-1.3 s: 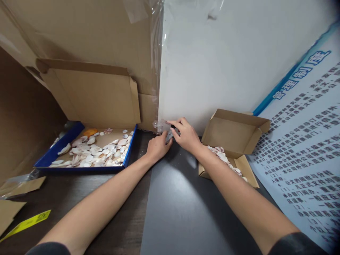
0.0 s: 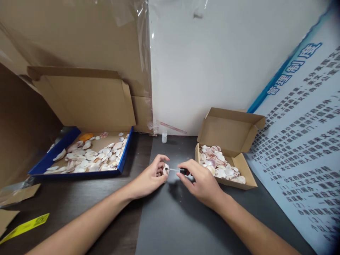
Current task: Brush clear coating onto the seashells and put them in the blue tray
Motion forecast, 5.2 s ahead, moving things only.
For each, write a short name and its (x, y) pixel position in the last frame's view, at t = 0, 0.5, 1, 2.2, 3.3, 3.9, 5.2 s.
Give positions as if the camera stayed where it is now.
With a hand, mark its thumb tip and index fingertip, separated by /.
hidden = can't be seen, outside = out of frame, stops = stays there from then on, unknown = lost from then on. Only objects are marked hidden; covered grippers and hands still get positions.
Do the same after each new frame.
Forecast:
black-capped applicator brush: (180, 171) (182, 168) (184, 165) (183, 167) (184, 164) stops
left hand: (171, 175)/(170, 164) (172, 172)/(172, 164) (173, 174)/(168, 169) (173, 172)/(168, 170) (171, 170)/(170, 163) stops
right hand: (179, 172)/(178, 169) (182, 170)/(180, 166) (183, 170)/(180, 166) (185, 172)/(185, 167) (187, 169)/(184, 165) stops

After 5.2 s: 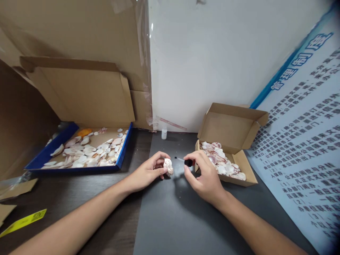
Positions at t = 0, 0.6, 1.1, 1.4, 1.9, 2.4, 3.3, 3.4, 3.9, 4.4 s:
black-capped applicator brush: (185, 161) (182, 165) (182, 165) (182, 164) (183, 163) (183, 163) (179, 167) (183, 162) stops

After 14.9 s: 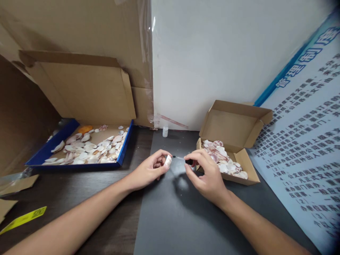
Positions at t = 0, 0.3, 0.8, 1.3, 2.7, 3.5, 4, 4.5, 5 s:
left hand: (172, 166)/(172, 159) (174, 165)/(174, 162) (172, 167)/(171, 159) (172, 166)/(170, 159) (168, 170)/(162, 162) (173, 168)/(172, 160) (173, 168)/(170, 162) (172, 169)/(166, 164) (172, 170)/(167, 164)

